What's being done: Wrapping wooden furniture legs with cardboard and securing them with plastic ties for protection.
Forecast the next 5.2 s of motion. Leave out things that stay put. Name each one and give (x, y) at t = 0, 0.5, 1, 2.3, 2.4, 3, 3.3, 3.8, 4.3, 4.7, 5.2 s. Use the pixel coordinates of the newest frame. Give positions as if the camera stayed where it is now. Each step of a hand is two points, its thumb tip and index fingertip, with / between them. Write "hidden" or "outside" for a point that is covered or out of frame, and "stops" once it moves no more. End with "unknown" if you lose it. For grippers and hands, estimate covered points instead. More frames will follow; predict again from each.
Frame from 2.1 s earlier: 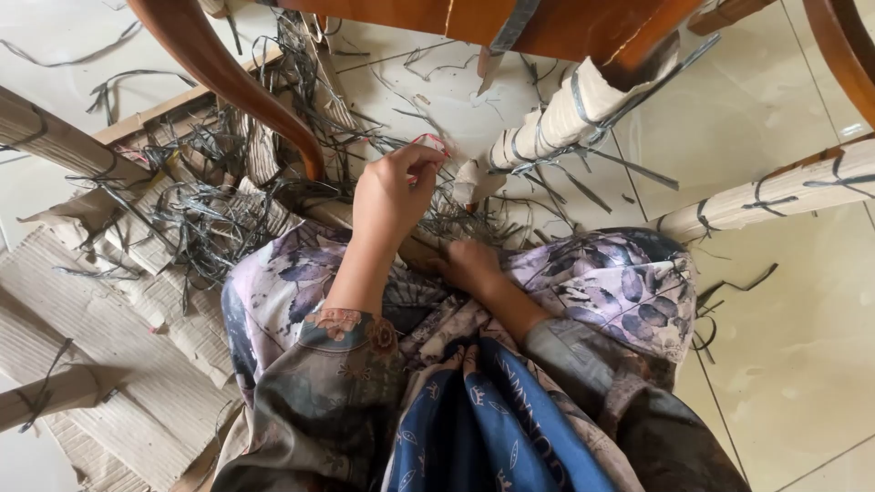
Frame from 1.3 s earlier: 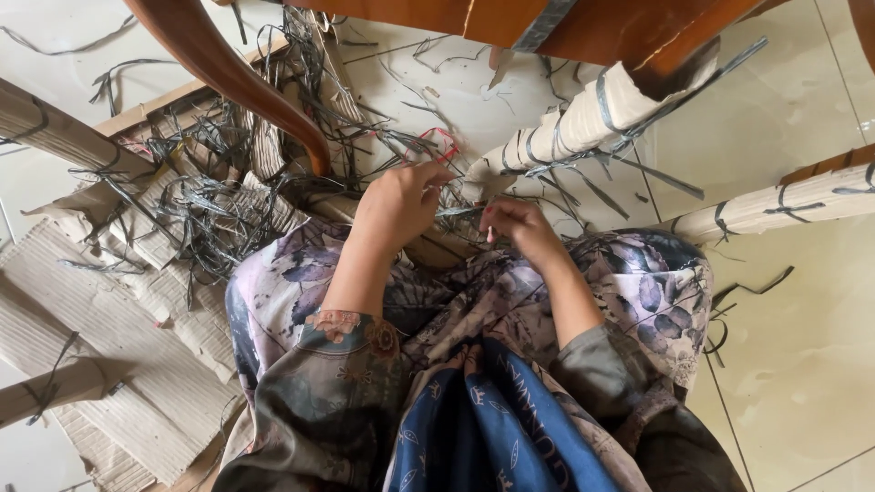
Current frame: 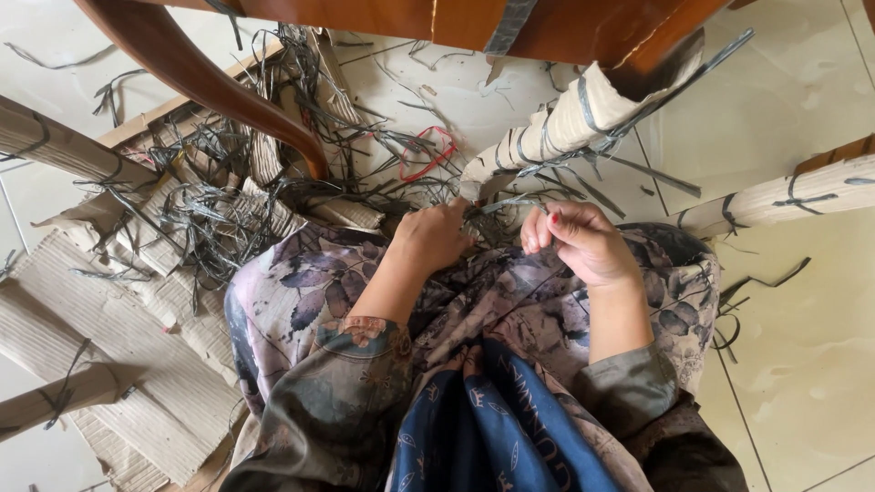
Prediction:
grey plastic tie strip: (503, 202) (501, 211) (499, 207) (493, 227) (492, 227) (489, 232) (487, 235) (490, 236) (486, 235) (486, 235) (497, 229)
left hand: (469, 240)/(462, 209) (474, 235)/(474, 226) (472, 235)/(460, 240) (474, 231)/(467, 239) (473, 231)/(467, 239) (471, 244)/(460, 242) (471, 246)/(462, 246) (473, 242)/(464, 245) (461, 237)/(467, 252) (452, 230)/(462, 253) (444, 224)/(454, 248)
right hand: (550, 215)/(543, 247) (524, 222)/(532, 202) (529, 210)/(542, 188) (510, 224)/(511, 224) (511, 224)/(512, 224) (507, 229)/(506, 228) (498, 233)/(501, 232) (496, 234)/(503, 232) (496, 234)/(500, 234) (497, 234)/(503, 234) (528, 232)/(529, 231)

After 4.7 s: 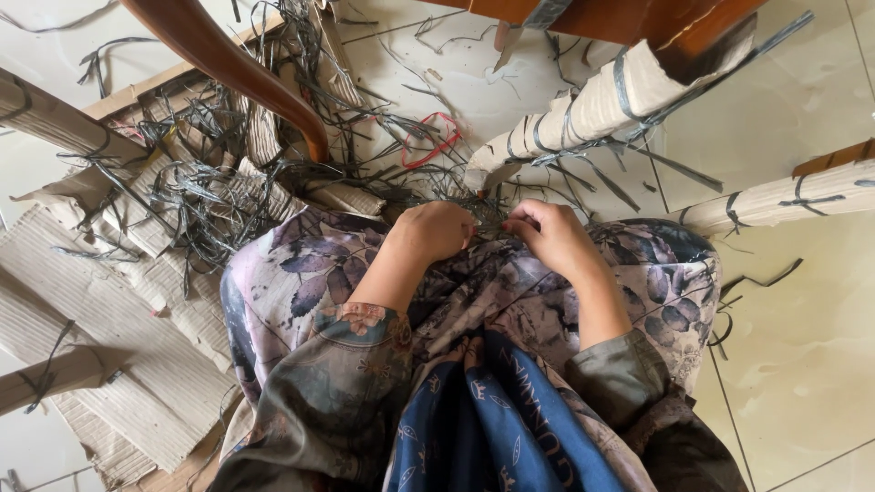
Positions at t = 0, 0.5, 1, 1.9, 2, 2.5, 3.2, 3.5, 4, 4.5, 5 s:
grey plastic tie strip: (489, 228) (502, 222) (584, 174) (503, 111) (476, 113) (483, 154) (487, 179) (487, 174) (521, 168) (519, 173) (518, 175)
left hand: (455, 222)/(465, 246) (448, 216)/(457, 240) (476, 191)/(471, 181) (473, 166)/(459, 136) (471, 166)/(459, 110) (476, 167)/(467, 159) (471, 178)/(469, 171) (477, 186)/(472, 185) (493, 177)/(487, 182) (505, 174)/(497, 187) (513, 169)/(503, 183)
right hand: (502, 228)/(507, 228) (533, 226)/(533, 225) (614, 183)/(618, 189) (514, 157)/(511, 170) (517, 144)/(515, 158) (515, 144)/(514, 158) (486, 186)/(498, 189) (483, 175)/(511, 185) (533, 167)/(536, 186) (520, 197)/(513, 187) (507, 217)/(503, 209)

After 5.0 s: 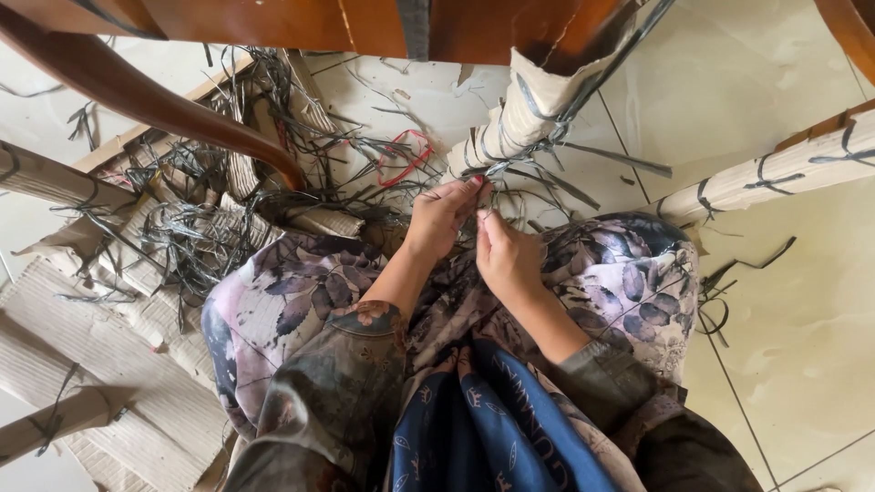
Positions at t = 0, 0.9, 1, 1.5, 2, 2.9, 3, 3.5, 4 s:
grey plastic tie strip: (489, 180) (489, 177) (489, 177) (490, 176) (495, 179) (472, 182) (472, 181) (485, 183) (482, 178)
left hand: (484, 175)/(476, 189) (489, 177)/(477, 195) (489, 177)/(475, 194) (487, 178)/(474, 193) (485, 178)/(474, 193) (479, 190)/(474, 191) (480, 190)/(474, 192) (476, 203)/(478, 199) (466, 187)/(473, 190)
right hand: (484, 222)/(479, 214) (500, 178)/(479, 196) (497, 177)/(480, 196) (500, 176)/(498, 182) (505, 189)/(500, 197) (468, 186)/(474, 195) (474, 181)/(476, 190) (504, 175)/(497, 183) (510, 160)/(517, 161)

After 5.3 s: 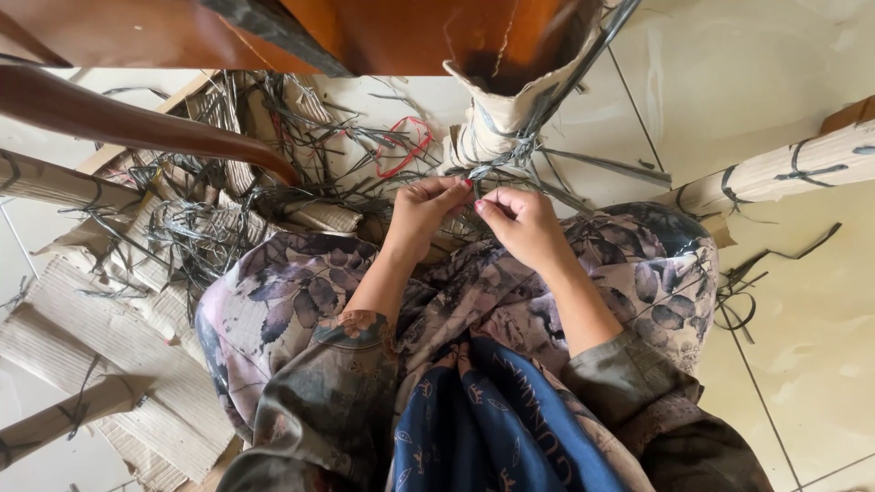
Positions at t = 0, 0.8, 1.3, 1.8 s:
right hand: (480, 207)/(476, 212) (470, 200)/(476, 194) (481, 196)/(477, 196) (479, 184)/(481, 188)

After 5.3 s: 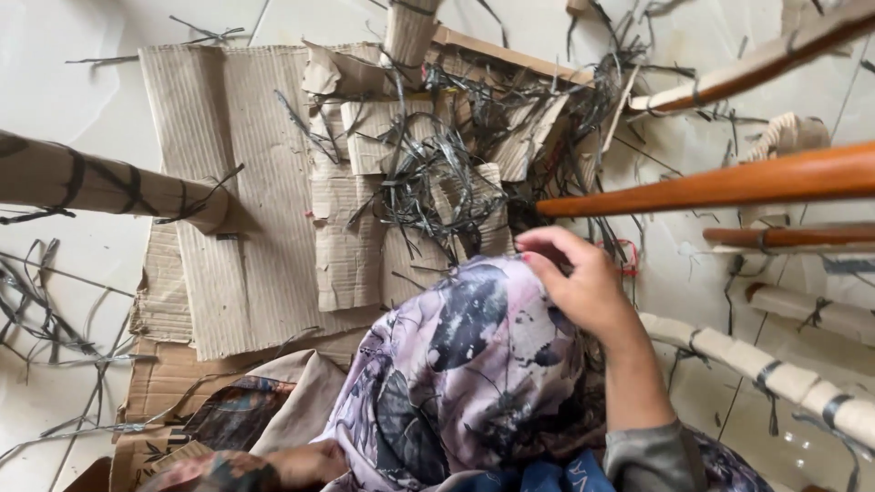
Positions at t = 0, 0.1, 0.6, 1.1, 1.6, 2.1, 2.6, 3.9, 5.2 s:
small folded cardboard piece: (388, 135) (388, 135) (388, 135) (388, 135) (388, 134) (360, 108) (472, 183) (745, 250) (831, 399)
wooden chair partly wrapped in cardboard: (779, 184) (779, 184) (779, 184) (779, 184) (779, 184) (779, 184) (779, 184) (833, 227) outside
left hand: (342, 470)/(339, 463) (351, 444)/(343, 455) (363, 415)/(372, 413) (366, 408)/(370, 408) (364, 412)/(369, 409) (365, 407)/(373, 404) (361, 398)/(370, 395) (686, 243)/(685, 218) (746, 353)/(768, 358)
right hand: (525, 262)/(515, 239) (479, 250)/(471, 227) (416, 193)/(409, 155) (446, 201)/(440, 191) (408, 180)/(409, 157) (409, 145)/(406, 147) (540, 223)/(545, 201) (654, 343)/(667, 360) (733, 381)/(733, 387)

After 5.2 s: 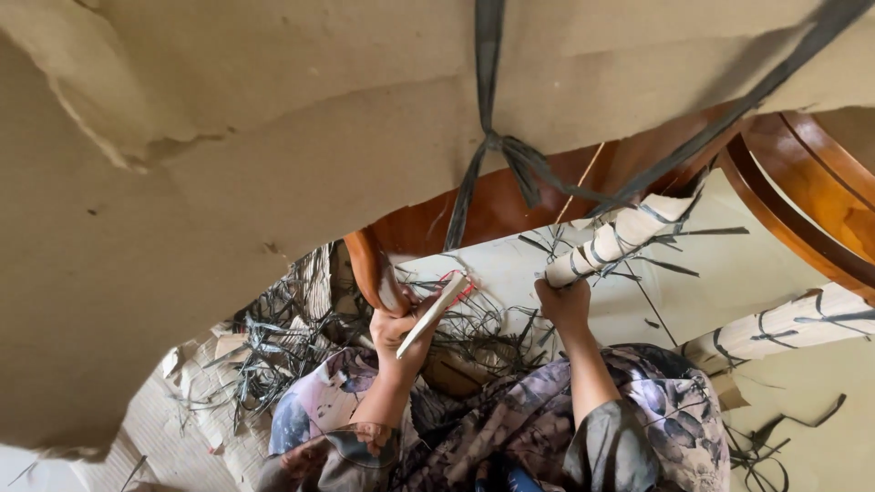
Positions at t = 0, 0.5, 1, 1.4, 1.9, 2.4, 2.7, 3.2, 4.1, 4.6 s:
small folded cardboard piece: (432, 314) (431, 317) (407, 328) (410, 331) (417, 328) (386, 324) (368, 329) (352, 333) (399, 359) (396, 360)
wooden chair partly wrapped in cardboard: (520, 184) (514, 202) (489, 197) (462, 204) (497, 215) (453, 231) (422, 224) (399, 220) stops
left hand: (442, 303)/(441, 299) (436, 311)/(435, 304) (420, 335)/(400, 310) (412, 338)/(399, 319) (421, 334)/(414, 323) (389, 316)/(380, 317) (347, 333)/(347, 319) (289, 346)/(317, 328) (414, 377)/(392, 334) (408, 374)/(392, 359)
right hand: (545, 284)/(549, 288) (537, 285)/(540, 291) (510, 322)/(519, 316) (570, 264)/(591, 267) (551, 279)/(566, 274) (524, 294)/(541, 281) (522, 329)/(542, 334) (405, 360)/(411, 344) (426, 348)/(435, 326) (395, 368)/(396, 353)

